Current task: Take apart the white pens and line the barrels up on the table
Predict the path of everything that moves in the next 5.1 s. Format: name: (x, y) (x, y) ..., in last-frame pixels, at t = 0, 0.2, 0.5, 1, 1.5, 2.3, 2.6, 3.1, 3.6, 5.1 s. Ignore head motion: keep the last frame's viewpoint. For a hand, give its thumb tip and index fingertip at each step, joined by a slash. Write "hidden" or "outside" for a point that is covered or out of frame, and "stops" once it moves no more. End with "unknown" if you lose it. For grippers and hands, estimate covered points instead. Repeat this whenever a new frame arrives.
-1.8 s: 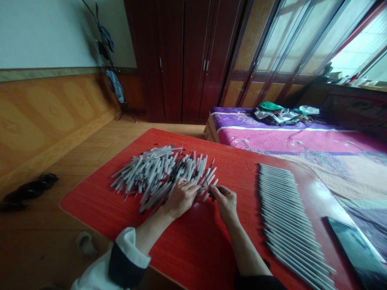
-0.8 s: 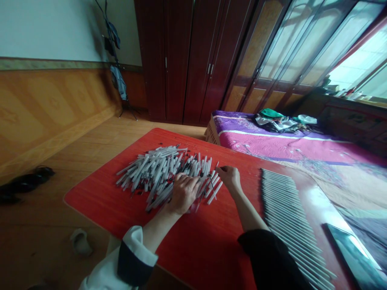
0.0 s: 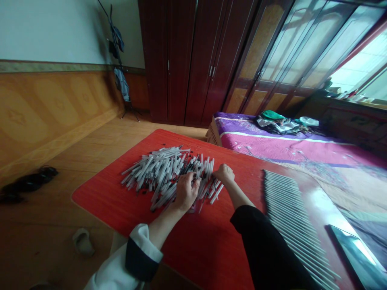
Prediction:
white pen barrel: (193, 177) (193, 177) (196, 176) (201, 178) (203, 180) (202, 182) (201, 180) (230, 222) (308, 287) outside
left hand: (199, 179)/(197, 175) (199, 179)/(197, 176) (199, 176)/(197, 175) (198, 175)/(194, 173) (200, 177)/(196, 174) (204, 180)/(198, 178) (203, 179)/(199, 177) (223, 213)/(223, 197) (217, 199)/(217, 190) (204, 185)/(207, 180)
right hand: (216, 174)/(218, 171) (217, 174)/(218, 172) (223, 173)/(222, 176) (222, 187)/(221, 186) (220, 189)/(218, 187) (219, 190)/(215, 189) (219, 190)/(213, 188) (258, 243)/(249, 237) outside (216, 185)/(220, 190)

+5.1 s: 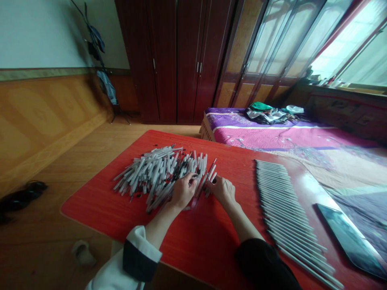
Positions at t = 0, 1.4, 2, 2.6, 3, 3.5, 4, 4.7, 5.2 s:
white pen with black tip: (213, 180) (213, 180) (215, 182) (211, 188) (200, 178) (199, 175) (196, 173) (191, 174) (199, 179)
thin dark pen refill: hidden (212, 189) (232, 178) (233, 181) (237, 174) (223, 168) (205, 166) hidden hidden
left hand: (197, 181)/(199, 175) (204, 193)/(204, 193) (215, 190)/(216, 189) (220, 195)/(218, 198) (203, 182)/(206, 179) (199, 179)/(202, 176) (198, 177)/(199, 175) (195, 174)/(197, 171) (201, 181)/(202, 180)
right hand: (209, 180)/(214, 183) (213, 188)/(216, 192) (234, 182)/(230, 176) (235, 179)/(233, 176) (250, 172)/(243, 171) (237, 162)/(232, 164) (213, 167)/(209, 166) (203, 187)/(203, 189) (219, 174)/(216, 172)

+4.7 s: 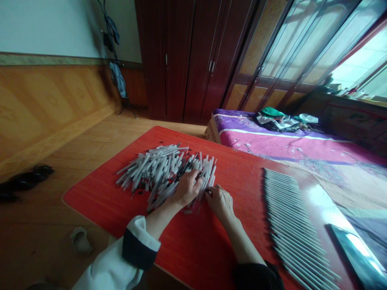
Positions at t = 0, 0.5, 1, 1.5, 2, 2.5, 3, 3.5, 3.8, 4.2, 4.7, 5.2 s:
white pen with black tip: (197, 176) (204, 183) stops
left hand: (202, 178)/(203, 175) (206, 186)/(208, 185) (207, 186)/(209, 186) (205, 185)/(208, 183) (207, 185)/(209, 183) (208, 185)/(211, 184) (209, 186)/(210, 185) stops
right hand: (207, 192)/(207, 194) (227, 181)/(224, 178) (224, 182)/(220, 179) (223, 183)/(219, 179) (222, 183)/(218, 179) (220, 183)/(215, 184) stops

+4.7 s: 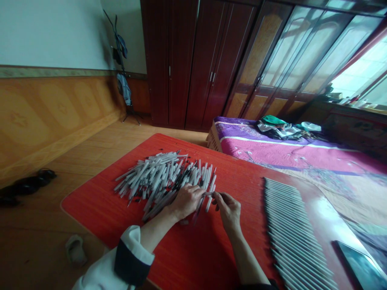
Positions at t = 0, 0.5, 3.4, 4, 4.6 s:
white pen with black tip: (202, 193) (202, 192) (195, 180) (173, 168) (165, 171)
left hand: (204, 195)/(205, 196) (203, 194)/(205, 195) (195, 185)/(197, 183) (174, 169)/(176, 169) (167, 168)/(169, 169)
right hand: (216, 193)/(213, 195) (216, 193)/(213, 192) (213, 194)/(215, 190) (204, 173)/(205, 177) (181, 190)/(186, 187)

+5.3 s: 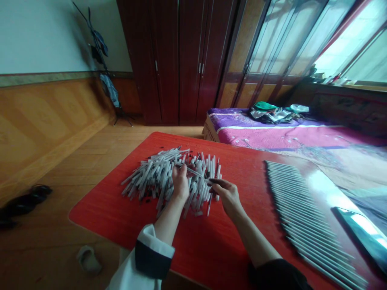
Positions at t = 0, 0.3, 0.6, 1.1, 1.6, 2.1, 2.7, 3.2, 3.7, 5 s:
white pen with black tip: (195, 173) (205, 175) (208, 176) (210, 175) (213, 176) (211, 175) (243, 159) (245, 161) (247, 161) (250, 162)
left hand: (186, 163)/(185, 165) (193, 166)/(191, 168) (198, 168)/(196, 169) (200, 169)/(197, 170) (204, 171)/(200, 172) (204, 172)/(201, 172) (199, 169)/(194, 165) (191, 166)/(186, 165) (190, 166)/(185, 163) (201, 175)/(202, 169)
right hand: (212, 183)/(208, 180) (216, 186)/(215, 183) (217, 186)/(215, 183) (216, 187)/(212, 182) (218, 187)/(214, 183) (216, 185)/(212, 185) (252, 160)/(251, 161) (253, 164)/(252, 163) (242, 164)/(242, 166) (221, 202)/(218, 201)

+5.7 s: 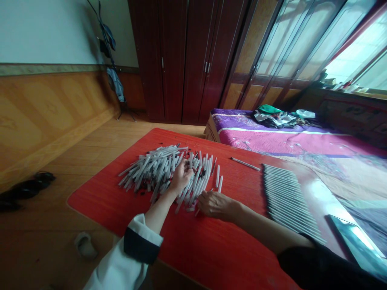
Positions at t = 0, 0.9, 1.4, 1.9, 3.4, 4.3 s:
white pen barrel: (189, 165) (195, 174) (199, 175) (178, 161) (171, 161) (191, 165)
thin pen refill: (199, 209) (215, 167) (209, 168) hidden hidden hidden
left hand: (193, 169)/(193, 166) (199, 175)/(201, 175) (202, 178)/(206, 175) (182, 161)/(182, 162) (175, 158)/(176, 159) (196, 167)/(195, 168)
right hand: (202, 205)/(202, 208) (228, 164)/(230, 165) (212, 170)/(212, 170) (221, 190)/(219, 189) (176, 202)/(175, 203) (202, 179)/(201, 177)

